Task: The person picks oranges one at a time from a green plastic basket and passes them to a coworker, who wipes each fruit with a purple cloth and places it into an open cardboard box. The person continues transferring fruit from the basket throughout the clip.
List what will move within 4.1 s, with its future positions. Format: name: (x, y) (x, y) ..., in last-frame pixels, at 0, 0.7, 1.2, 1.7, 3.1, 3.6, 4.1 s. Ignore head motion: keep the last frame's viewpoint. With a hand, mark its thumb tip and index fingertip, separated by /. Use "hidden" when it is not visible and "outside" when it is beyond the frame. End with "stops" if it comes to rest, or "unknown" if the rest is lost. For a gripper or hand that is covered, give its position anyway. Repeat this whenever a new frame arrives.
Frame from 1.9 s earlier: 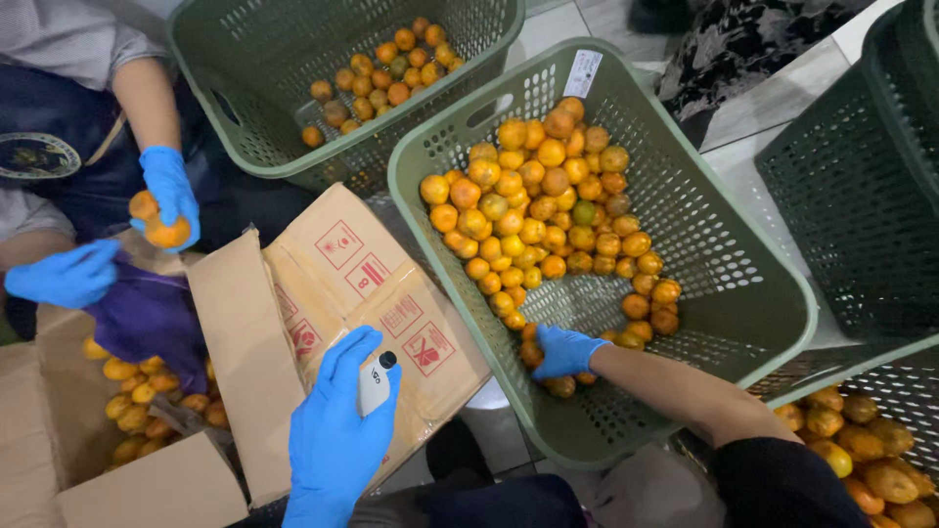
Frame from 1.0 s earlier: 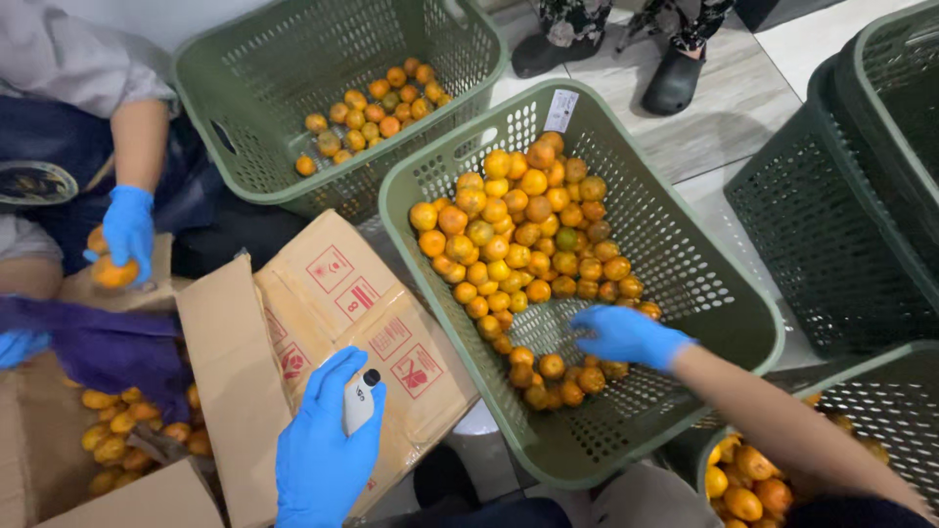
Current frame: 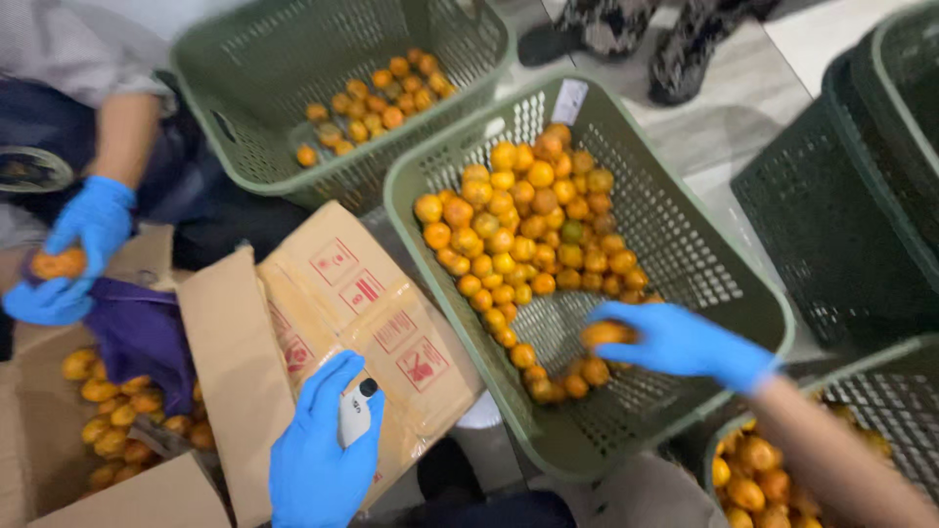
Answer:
right hand: (603, 362)/(586, 325) (592, 394)/(582, 363) (756, 444)/(770, 423) (554, 376)/(564, 358) (576, 308)/(570, 302) (542, 406)/(526, 385) (690, 404)/(689, 374)

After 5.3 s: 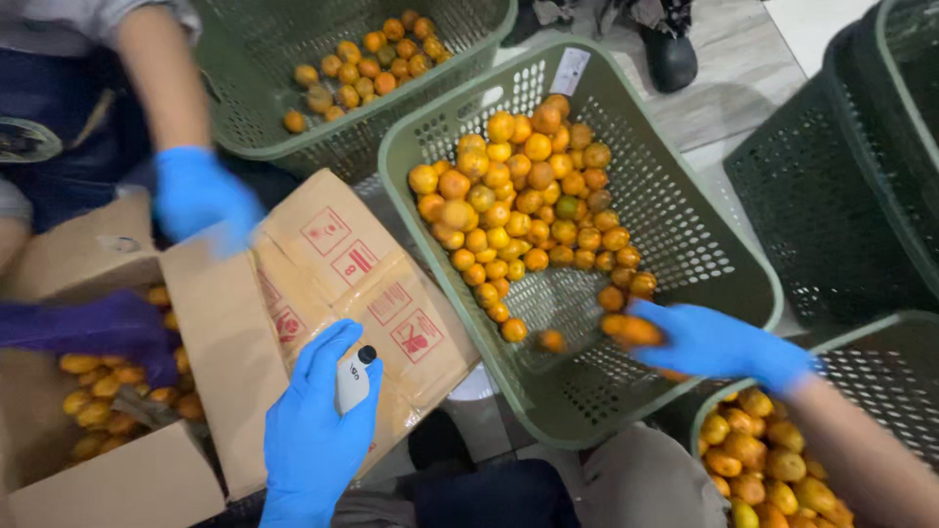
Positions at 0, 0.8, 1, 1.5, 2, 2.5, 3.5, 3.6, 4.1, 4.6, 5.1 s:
small white handheld device: (354, 378) (331, 376) (330, 375) (347, 383) (366, 346) (375, 343) (341, 373) (343, 372) (361, 363) (373, 339) (372, 365)
handful of oranges: hidden hidden (536, 353) (536, 353) (536, 353) (536, 353) (577, 361) (650, 374) hidden hidden hidden
left hand: (373, 369)/(350, 330) (356, 366)/(334, 328) (355, 366)/(333, 328) (370, 373)/(349, 333) (380, 342)/(355, 313) (390, 343)/(361, 310) (367, 361)/(341, 322) (369, 362)/(342, 323) (383, 354)/(355, 318) (392, 343)/(361, 310) (392, 356)/(361, 319)
right hand: (639, 362)/(635, 325) (605, 327)/(592, 305) (605, 335)/(588, 310) (749, 390)/(749, 364) (539, 346)/(514, 333) (647, 312)/(643, 277) (549, 369)/(558, 370) (610, 370)/(611, 367) (517, 315)/(501, 285) (489, 327)/(463, 291) (723, 385)/(716, 351)

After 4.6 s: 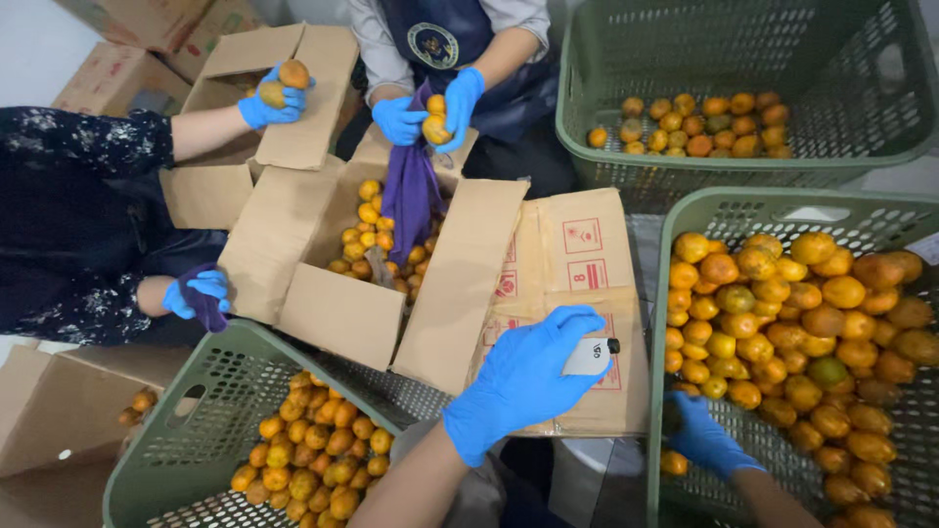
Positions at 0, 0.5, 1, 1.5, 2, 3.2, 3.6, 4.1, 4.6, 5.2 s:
small white handheld device: (591, 356) (579, 375) (545, 357) (545, 358) (531, 372) (521, 354) (510, 353) (515, 357) (523, 357) (537, 354)
handful of oranges: (673, 462) (673, 462) (670, 430) (667, 402) outside hidden hidden hidden hidden hidden
orange: hidden hidden hidden hidden hidden hidden hidden (757, 445) (813, 460) hidden
left hand: (604, 371)/(599, 327) (598, 381)/(596, 334) (567, 364)/(567, 320) (565, 364)/(566, 320) (556, 381)/(560, 334) (544, 360)/(549, 323) (529, 363)/(538, 327) (533, 368)/(540, 328) (543, 371)/(553, 326) (555, 366)/(564, 322)
right hand: (657, 422)/(656, 373) outside (661, 470)/(654, 451) (656, 398)/(680, 400) outside outside outside/(853, 523) (769, 467)/(755, 423) (802, 508)/(793, 447) (718, 500)/(727, 495)

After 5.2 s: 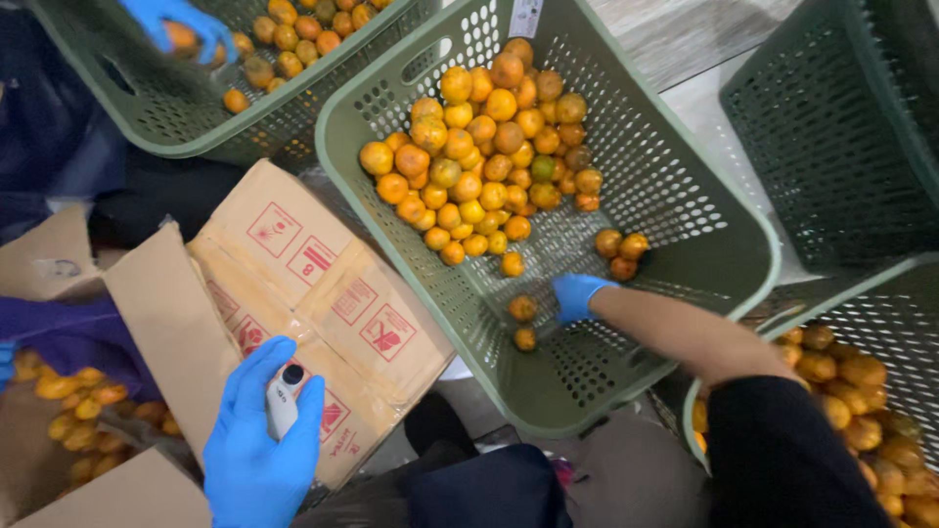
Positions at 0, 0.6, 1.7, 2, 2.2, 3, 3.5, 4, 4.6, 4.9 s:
small white handheld device: (285, 400) (304, 398) (306, 413) (310, 406) (307, 397) (304, 389) (286, 402) (274, 395) (307, 405) (283, 398)
handful of oranges: hidden hidden (478, 269) (496, 294) (509, 311) (557, 317) hidden hidden hidden hidden
pair of oranges: (618, 254) (618, 254) (618, 254) (618, 254) (618, 254) (618, 254) (618, 254) (637, 253) hidden hidden
left hand: (316, 388)/(282, 347) (333, 384)/(298, 342) (335, 394)/(299, 354) (339, 388)/(305, 348) (334, 384)/(298, 343) (332, 379)/(301, 339) (315, 393)/(290, 353) (305, 384)/(275, 348) (334, 395)/(301, 353) (314, 384)/(279, 348)
right hand: (556, 311)/(560, 300) (529, 314)/(511, 290) (487, 298)/(484, 280) (479, 282)/(464, 264) (489, 283)/(470, 263) (542, 330)/(537, 314) (628, 287)/(622, 266) (575, 246)/(597, 238) (695, 340)/(700, 288) (590, 252)/(593, 228)

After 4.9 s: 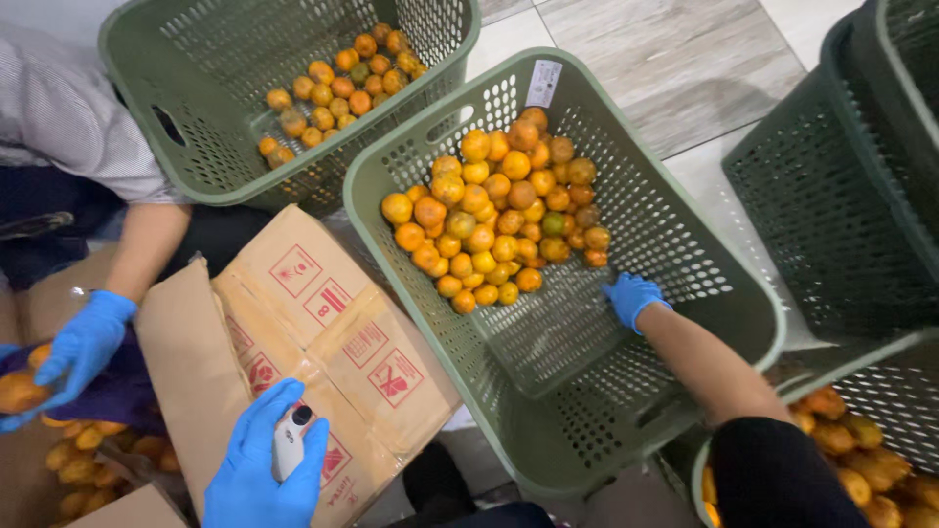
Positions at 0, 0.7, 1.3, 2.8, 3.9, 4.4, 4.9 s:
small white handheld device: (291, 441) (300, 441) (296, 442) (326, 408) (320, 408) (331, 369) (350, 319)
orange and greenish orange pair: hidden hidden hidden (552, 323) (639, 362) hidden hidden
left hand: (322, 428)/(292, 390) (327, 431)/(298, 390) (327, 431)/(301, 390) (349, 401)/(322, 362) (345, 401)/(318, 362) (353, 375)/(328, 343) (364, 322)/(346, 303)
right hand: (598, 307)/(602, 284) (548, 267)/(559, 248) (607, 274)/(595, 252) (538, 364)/(530, 287) (680, 351)/(611, 322) (528, 287)/(530, 257) (427, 262)/(418, 223)

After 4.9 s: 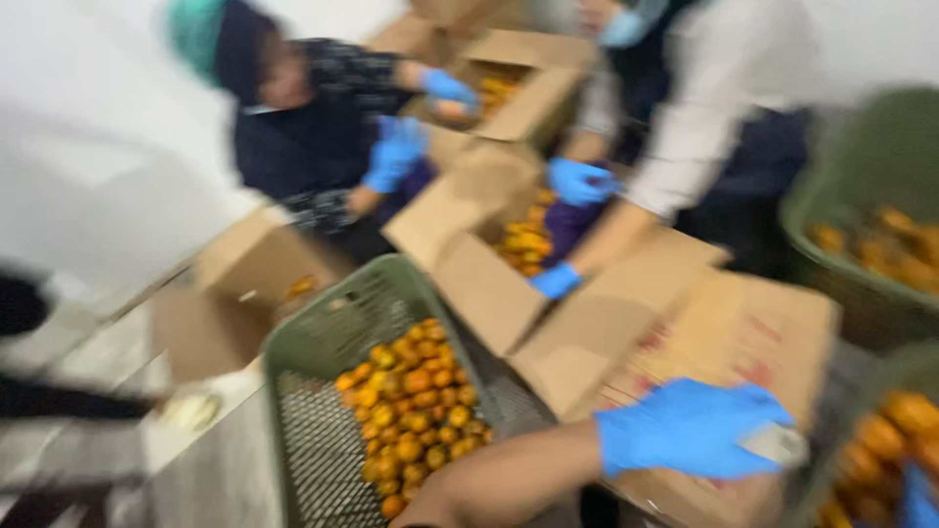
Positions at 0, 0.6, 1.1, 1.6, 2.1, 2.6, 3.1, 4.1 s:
small white handheld device: (775, 444) (731, 445) (722, 439) (702, 446) (684, 411) (691, 419) (681, 413) (693, 428)
left hand: (791, 467)/(785, 432) (745, 462)/(759, 421) (739, 455)/(753, 417) (725, 471)/(748, 429) (700, 430)/(714, 394) (712, 440)/(730, 403) (699, 438)/(723, 400) (712, 447)/(728, 406)
right hand: (834, 485)/(884, 459) (868, 512)/(894, 475) outside outside outside outside outside outside

